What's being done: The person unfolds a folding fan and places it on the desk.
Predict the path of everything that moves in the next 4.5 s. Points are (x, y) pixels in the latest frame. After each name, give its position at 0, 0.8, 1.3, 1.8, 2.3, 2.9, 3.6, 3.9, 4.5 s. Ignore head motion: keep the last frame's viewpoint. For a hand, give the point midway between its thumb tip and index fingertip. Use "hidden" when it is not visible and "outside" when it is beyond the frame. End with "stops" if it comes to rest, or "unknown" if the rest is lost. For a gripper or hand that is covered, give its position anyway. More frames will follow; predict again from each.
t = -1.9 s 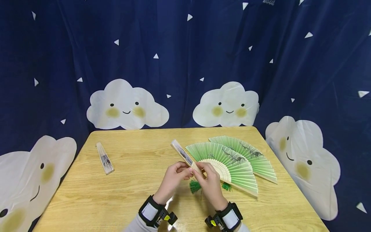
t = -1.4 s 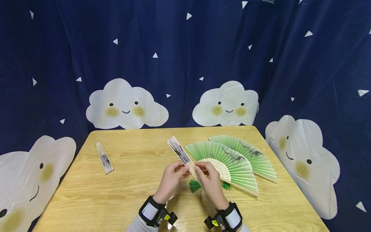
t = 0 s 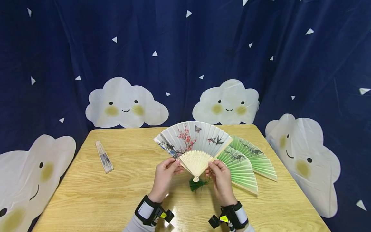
white floral folding fan: (195, 148) (191, 140) (190, 143) (190, 144) (194, 159) (196, 169) (196, 174) stops
left hand: (182, 162) (172, 158) (172, 159) (183, 164) (182, 170) (182, 179) (181, 183) (179, 186) (177, 186)
right hand: (211, 163) (211, 165) (209, 167) (205, 170) (198, 181) (197, 190) (196, 195) (196, 197) (196, 200)

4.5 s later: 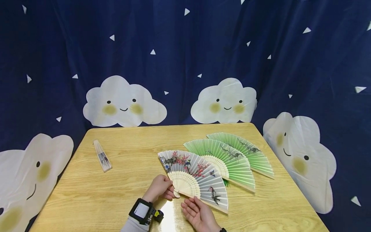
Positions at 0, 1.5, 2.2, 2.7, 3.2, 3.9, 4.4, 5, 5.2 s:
white floral folding fan: (102, 155) (102, 155) (102, 155) (102, 155) (102, 156) (110, 156) (122, 155) (134, 154) (138, 155)
left hand: (175, 185) (159, 177) (121, 159) (104, 167) (110, 167) (109, 171) (115, 167) (125, 159) (131, 155)
right hand: (194, 198) (199, 183) (225, 167) (230, 168) (226, 169) (226, 168) (225, 168) (223, 168) (222, 168)

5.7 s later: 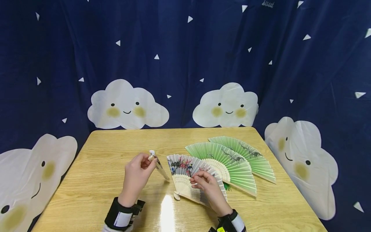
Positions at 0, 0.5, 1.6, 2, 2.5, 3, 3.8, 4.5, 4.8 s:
white floral folding fan: (159, 166) (173, 173) (180, 169) (181, 171) (188, 165) (190, 158) (187, 144) (184, 143) (183, 143)
left hand: (156, 160) (168, 164) (181, 170) (183, 173) (181, 171) (173, 169) (163, 165) (159, 165) (160, 164)
right hand: (195, 176) (180, 180) (184, 179) (189, 178) (200, 169) (209, 167) (213, 169) (210, 168) (209, 168)

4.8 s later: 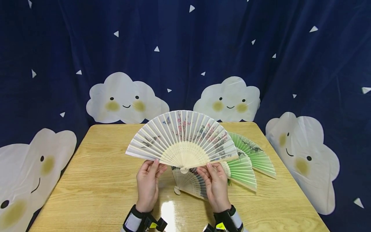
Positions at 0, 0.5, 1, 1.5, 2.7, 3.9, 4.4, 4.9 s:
white floral folding fan: (184, 140) (182, 140) (173, 139) (138, 131) (126, 127) (131, 121) (135, 133) (138, 148)
left hand: (161, 160) (180, 166) (173, 164) (144, 157) (123, 149) (120, 150) (122, 154) (125, 164)
right hand: (210, 164) (207, 162) (199, 161) (202, 162) (145, 154) (151, 136) (159, 141) (160, 149)

